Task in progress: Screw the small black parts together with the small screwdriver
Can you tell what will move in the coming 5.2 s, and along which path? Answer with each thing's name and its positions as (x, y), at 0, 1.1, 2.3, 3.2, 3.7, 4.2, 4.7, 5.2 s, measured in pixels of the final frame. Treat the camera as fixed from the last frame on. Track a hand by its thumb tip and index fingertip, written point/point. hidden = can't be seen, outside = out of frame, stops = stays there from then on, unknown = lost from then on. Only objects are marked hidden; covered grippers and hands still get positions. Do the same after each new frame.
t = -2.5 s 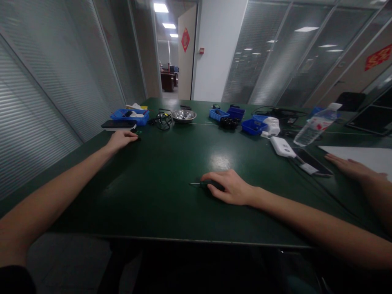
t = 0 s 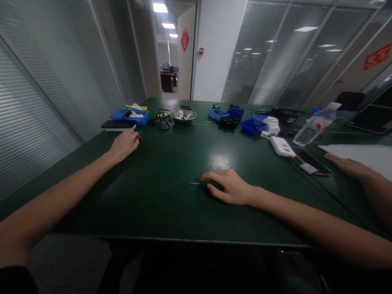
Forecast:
small black plastic part: hidden (149, 144) (177, 179) (178, 179) (183, 181) stops
left hand: (139, 140)/(139, 139) (150, 147)/(151, 144) (181, 186)/(185, 182) (181, 185)/(186, 183) (184, 188)/(188, 184) (186, 189)/(194, 180) stops
right hand: (210, 188)/(203, 182) (209, 190)/(203, 181) (206, 188)/(203, 180) (206, 188)/(199, 179) (204, 189)/(195, 179) (205, 185)/(197, 175) stops

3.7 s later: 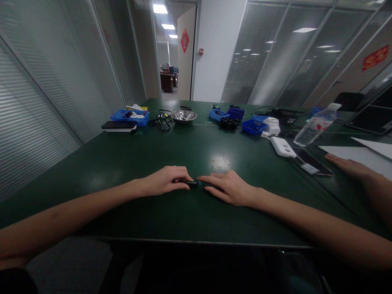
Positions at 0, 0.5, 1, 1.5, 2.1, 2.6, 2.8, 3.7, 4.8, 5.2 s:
small black plastic part: (187, 183) (188, 185) (188, 184) (188, 184) (186, 183) (180, 173) (168, 157) (141, 140) hidden hidden
left hand: (188, 189)/(192, 186) (190, 191)/(198, 181) (190, 191)/(198, 181) (189, 191)/(199, 180) (189, 189)/(197, 182) (183, 177)/(187, 174) (172, 160)/(174, 158) (144, 141)/(143, 138) stops

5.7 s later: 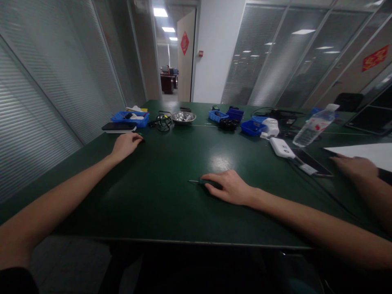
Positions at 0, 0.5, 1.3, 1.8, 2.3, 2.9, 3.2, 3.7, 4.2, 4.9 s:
small black plastic part: hidden hidden (140, 143) (171, 162) (174, 171) (176, 174) (176, 175) (176, 174) (176, 175) (180, 177)
tiny green circuit board: hidden hidden hidden hidden (181, 172) (183, 175) (183, 175) (183, 175) (183, 175) (184, 191)
left hand: (141, 141)/(142, 140) (142, 142)/(142, 140) (143, 143)/(142, 142) (174, 165)/(176, 164) (178, 176)/(180, 172) (178, 179)/(181, 175) (178, 180)/(181, 176) (178, 179)/(181, 175) (178, 180)/(181, 175) (182, 183)/(184, 179)

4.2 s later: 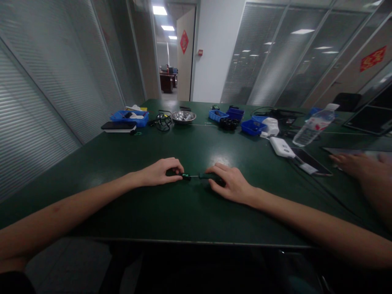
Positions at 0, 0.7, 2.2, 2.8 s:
small black plastic part: (178, 175) (183, 177) (183, 177) (130, 142)
tiny green circuit board: (186, 175) (186, 190) hidden hidden
left hand: (180, 179)/(183, 175) (185, 183)/(186, 179) (184, 184)/(186, 185) (133, 149)/(131, 147)

